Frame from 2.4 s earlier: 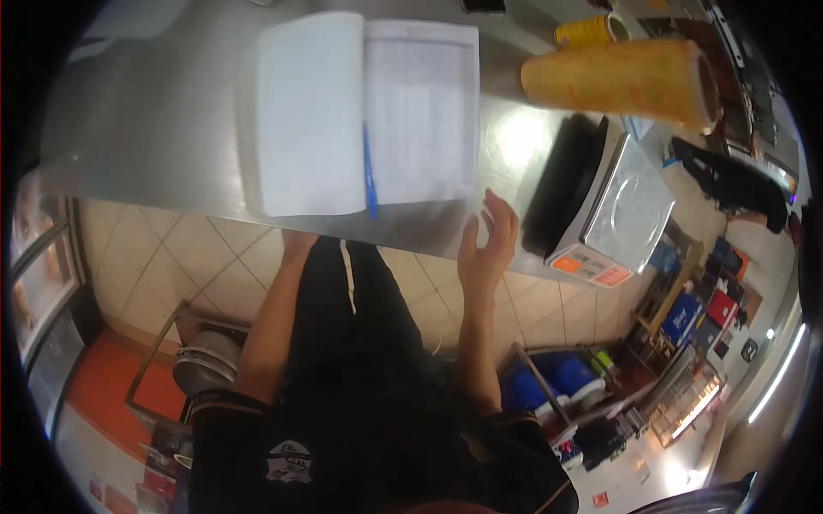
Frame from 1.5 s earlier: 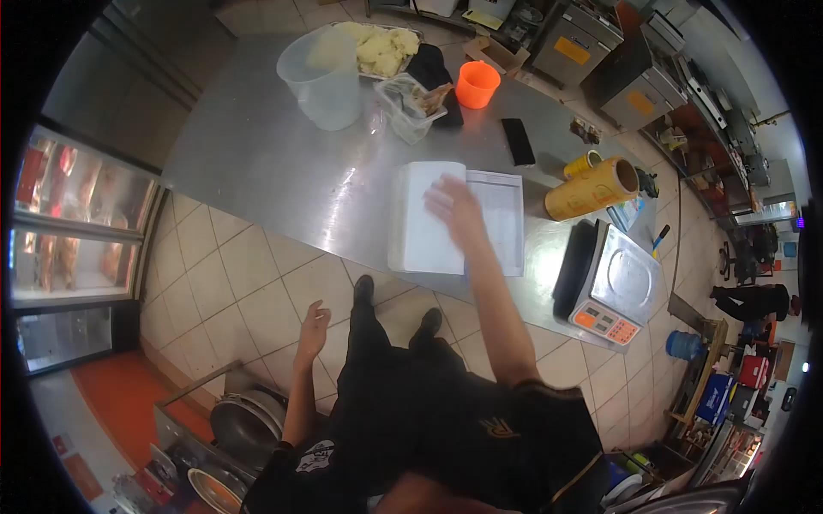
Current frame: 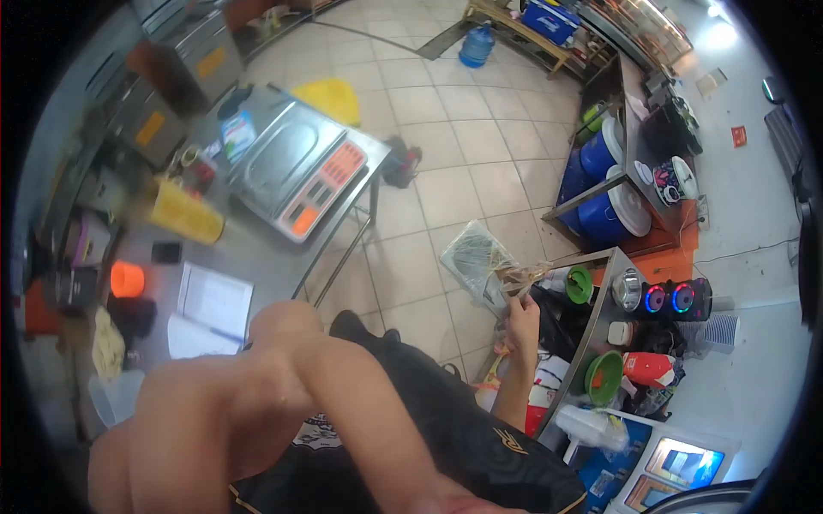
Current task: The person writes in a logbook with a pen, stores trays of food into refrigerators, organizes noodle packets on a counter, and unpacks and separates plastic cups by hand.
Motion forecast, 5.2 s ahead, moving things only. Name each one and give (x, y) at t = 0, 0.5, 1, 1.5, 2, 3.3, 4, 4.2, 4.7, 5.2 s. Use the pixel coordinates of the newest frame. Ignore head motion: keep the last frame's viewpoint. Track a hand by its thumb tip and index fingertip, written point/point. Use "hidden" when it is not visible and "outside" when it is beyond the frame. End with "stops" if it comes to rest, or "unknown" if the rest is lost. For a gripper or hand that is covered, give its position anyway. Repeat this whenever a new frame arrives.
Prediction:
plastic-wrapped metal food tray: (481, 263) (534, 130) (538, 81) (549, 58) (564, 66) (569, 5) outside outside outside outside
red and white paper food box: hidden hidden (525, 76) (525, 76) (525, 76) outside outside outside hidden hidden
left hand: outside outside (495, 24)/(494, 30) (477, 48)/(471, 51) (525, 71)/(524, 73) outside outside outside outside outside
right hand: (511, 299)/(510, 297) (549, 172)/(548, 174) (547, 110)/(546, 112) (552, 76)/(550, 78) (570, 63)/(570, 66) (574, 17)/(574, 17) outside outside outside outside

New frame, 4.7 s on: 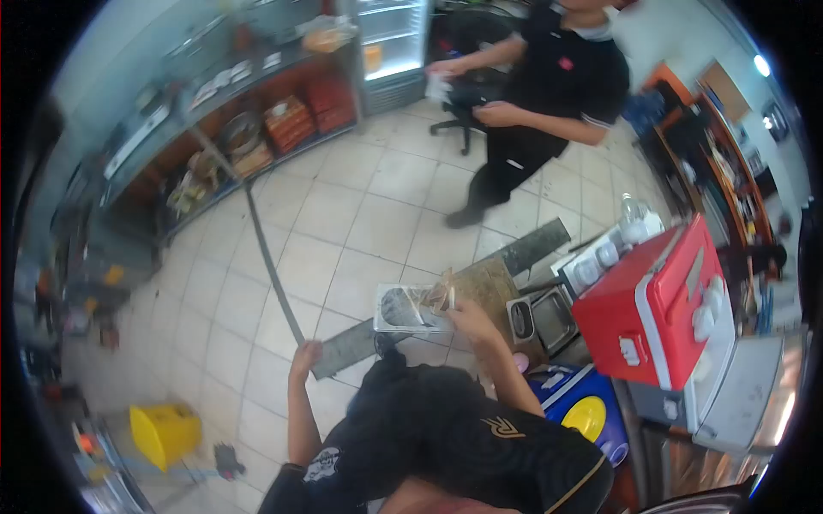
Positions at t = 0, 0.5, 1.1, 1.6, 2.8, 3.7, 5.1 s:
plastic-wrapped metal food tray: (414, 310) (492, 245) (405, 123) (339, 80) outside outside hidden
single glass refrigerator door: (392, 36) (392, 36) (392, 36) (392, 36) outside outside hidden
left hand: (315, 341)/(320, 343) (331, 296)/(333, 300) (383, 133)/(382, 137) (326, 87)/(327, 89) outside outside unknown
right hand: (448, 312)/(444, 308) (512, 259)/(512, 264) (429, 117)/(435, 122) (362, 50)/(365, 52) outside outside unknown

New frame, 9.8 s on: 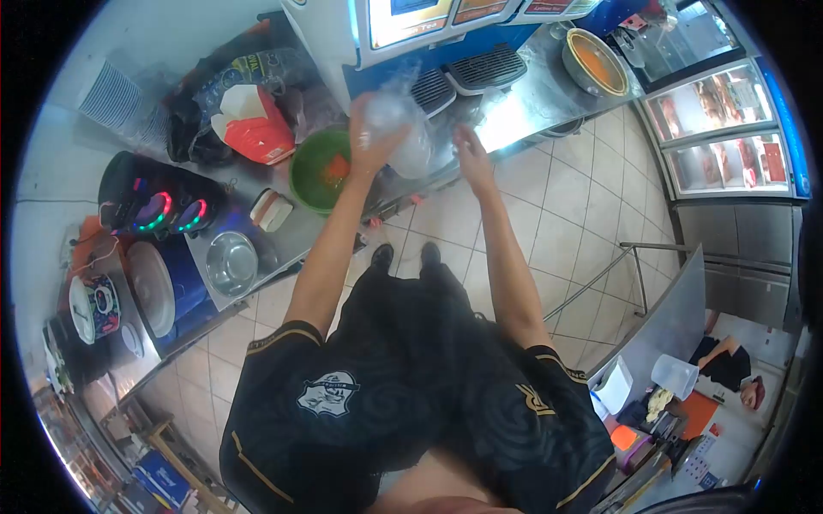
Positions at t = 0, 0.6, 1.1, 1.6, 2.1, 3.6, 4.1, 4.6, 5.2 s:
stack of clear cups in a plastic sleeve: (396, 131) (431, 177) (501, 231) (494, 252) (479, 272) (405, 110) (374, 116) (387, 123) (393, 115)
clear plastic cup: hidden hidden hidden hidden (532, 284) (558, 292) (527, 279) (508, 258) (481, 248)
left hand: (407, 126)/(371, 96) (358, 193)/(374, 165) (449, 186)/(485, 202) (533, 261)/(537, 222) (514, 297)/(541, 261) (429, 108)/(387, 76) (379, 98)/(346, 77) (402, 124)/(384, 119) (424, 121)/(382, 102)
right hand: (453, 143)/(455, 131) (537, 180)/(523, 170) (601, 220)/(589, 202) (578, 275)/(577, 259) (555, 273)/(557, 256) (574, 304)/(579, 308) (540, 297)/(545, 301) (523, 275)/(531, 283) (506, 258)/(515, 260)

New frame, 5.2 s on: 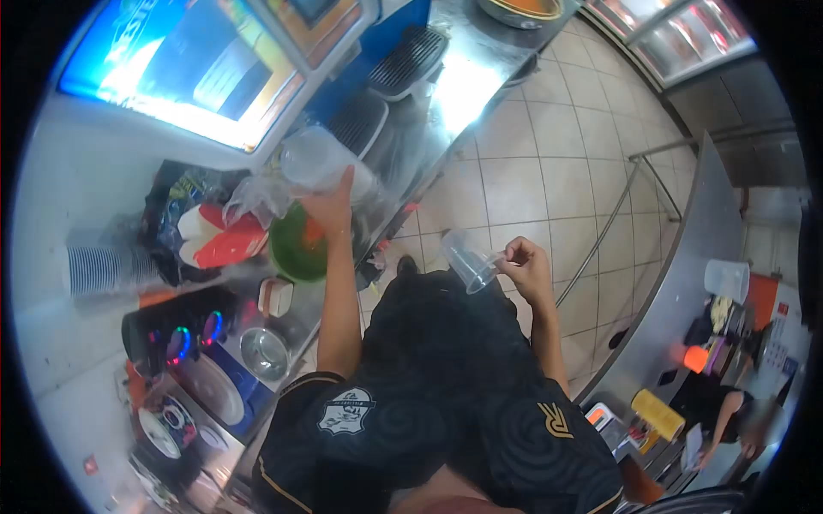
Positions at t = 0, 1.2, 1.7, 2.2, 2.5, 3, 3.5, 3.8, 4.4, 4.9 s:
stack of clear cups in a plastic sleeve: (328, 167) (310, 177) (319, 144) (345, 169) (360, 184) stops
clear plastic cup: (471, 261) (356, 60) hidden hidden hidden (636, 232) (691, 230) (704, 222) (716, 216) (713, 220)
left hand: (353, 166)/(307, 165) (358, 184)/(298, 208) (372, 147)/(309, 175) unknown
right hand: (500, 260)/(510, 259) (411, 64)/(426, 47) (342, 46)/(340, 41) unknown

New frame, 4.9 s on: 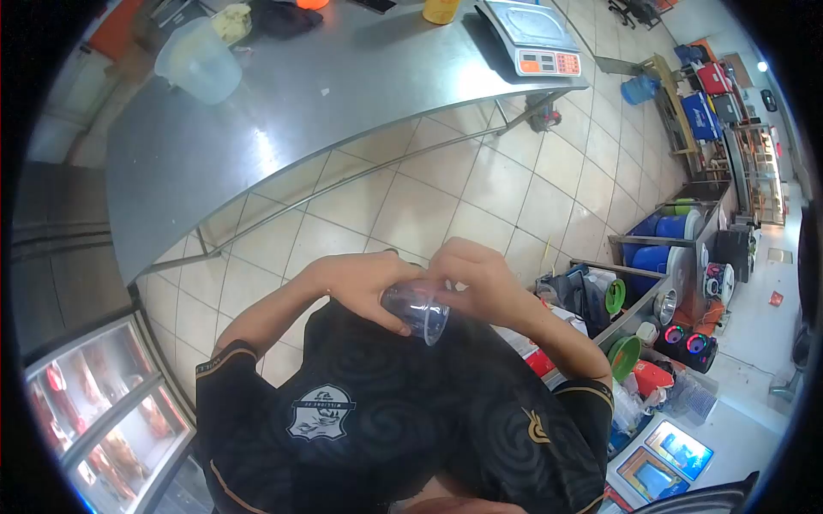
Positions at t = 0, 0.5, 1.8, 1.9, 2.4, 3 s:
clear plastic cup: (418, 308) (427, 321) (501, 307) (518, 317) (613, 376) (617, 410)
left hand: (402, 334)/(426, 293) (414, 346)/(444, 303) (472, 329)/(507, 294) (489, 334)/(522, 305) (603, 375)/(622, 379) (609, 410)/(623, 417)
right hand: (433, 297)/(437, 286) (451, 309)/(459, 301) (494, 333)/(527, 295) (509, 342)/(543, 307) (633, 422)/(637, 422) (631, 419)/(630, 418)

